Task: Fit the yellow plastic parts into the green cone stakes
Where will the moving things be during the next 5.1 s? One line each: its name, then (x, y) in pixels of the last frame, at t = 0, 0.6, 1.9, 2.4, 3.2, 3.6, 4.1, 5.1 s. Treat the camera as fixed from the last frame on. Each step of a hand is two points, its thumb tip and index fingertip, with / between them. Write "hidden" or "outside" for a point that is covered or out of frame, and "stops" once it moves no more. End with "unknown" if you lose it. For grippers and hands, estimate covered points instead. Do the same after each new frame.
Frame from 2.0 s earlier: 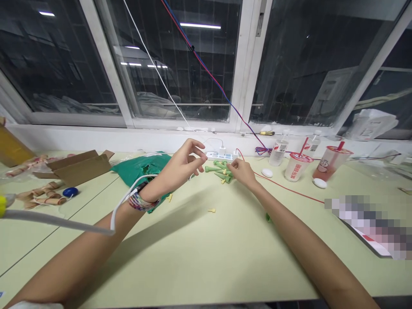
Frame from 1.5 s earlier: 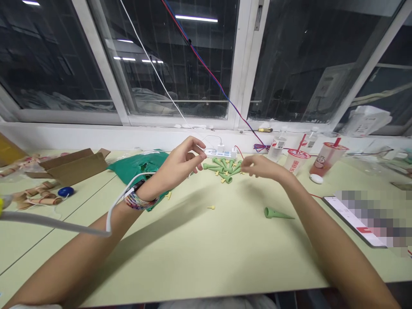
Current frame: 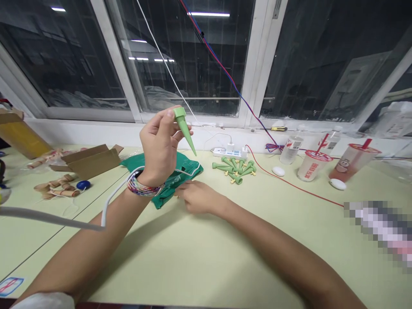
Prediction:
green cone stake: (184, 128) (199, 136) (215, 139) (215, 140) (217, 141) (215, 141) (215, 145) (215, 150)
yellow plastic valve tube: hidden hidden (222, 129) (221, 135) (224, 136) (222, 133) (220, 138) (220, 143)
left hand: (175, 108)/(182, 114) (189, 117)/(195, 121) (205, 127)/(210, 126) (207, 131)/(209, 128) (213, 138)/(210, 123) (215, 139)/(213, 127) (218, 143)/(217, 134) (218, 151)/(214, 143)
right hand: (188, 200)/(179, 201) (197, 195)/(193, 197) (214, 133)/(217, 128) (215, 140)/(221, 141) (217, 140)/(223, 143) (219, 137)/(221, 138) (218, 141)/(223, 143) (218, 146)/(224, 147)

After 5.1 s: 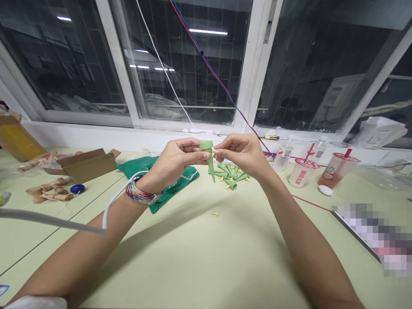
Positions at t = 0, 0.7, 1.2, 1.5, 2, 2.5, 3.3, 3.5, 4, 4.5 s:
green cone stake: (209, 156) (202, 150) (198, 152) (201, 154) (205, 157) (204, 157) (204, 156) (205, 158) (204, 159) (203, 161)
yellow plastic valve tube: (214, 150) (210, 145) (205, 146) (208, 149) (211, 153) (211, 154) (211, 151) (211, 152) (209, 152) hidden
small yellow plastic screw: (215, 214) (215, 214) (220, 177) (224, 151) (216, 152) (214, 152) (215, 149) (214, 151) (212, 150) hidden
left hand: (213, 157)/(210, 150) (207, 145)/(205, 145) (208, 147)/(204, 143) (213, 152)/(207, 146) (218, 157)/(210, 150) (216, 156)/(210, 150) (216, 155)/(209, 150) (216, 155)/(210, 150) (216, 156)/(211, 155) (213, 156)/(209, 157)
right hand: (213, 153)/(218, 153) (220, 222)/(222, 206) (220, 194)/(217, 189) (226, 154)/(224, 154) (213, 156)/(217, 157) (216, 154)/(219, 161) (217, 151)/(224, 165) (214, 154)/(221, 164) (212, 152)/(218, 159) (208, 149)/(214, 161)

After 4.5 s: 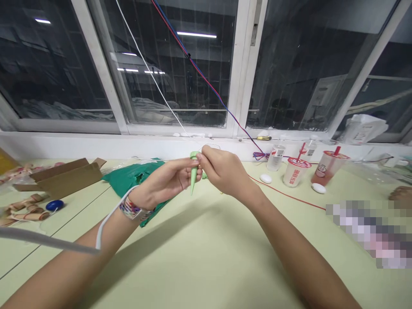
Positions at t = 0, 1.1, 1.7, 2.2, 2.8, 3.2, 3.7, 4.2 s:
green cone stake: (194, 169) (193, 166) (196, 158) (195, 161) (198, 166) (194, 155) stops
left hand: (204, 163)/(201, 164) (204, 162)/(199, 162) (196, 164)/(198, 155) (209, 163)/(199, 155) (199, 168)/(198, 160) (205, 159)/(200, 145) (207, 162)/(202, 156) (202, 165)/(202, 152)
right hand: (199, 156)/(206, 167) (198, 153)/(207, 164) (199, 149)/(213, 161) (202, 154)/(206, 166) (195, 146)/(217, 161) (202, 146)/(211, 164) (201, 154)/(206, 168) (200, 155)/(213, 164)

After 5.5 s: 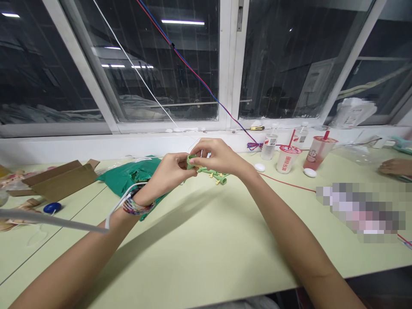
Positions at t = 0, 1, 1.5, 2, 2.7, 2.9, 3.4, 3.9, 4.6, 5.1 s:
green cone stake: (191, 162) (224, 164) hidden hidden hidden hidden hidden hidden hidden hidden
left hand: (197, 172)/(195, 171) (213, 188)/(218, 185) (210, 202)/(199, 212) (206, 201)/(196, 212) stops
right hand: (192, 161)/(193, 162) (228, 163)/(229, 165) (229, 180)/(233, 185) (226, 202)/(233, 208) stops

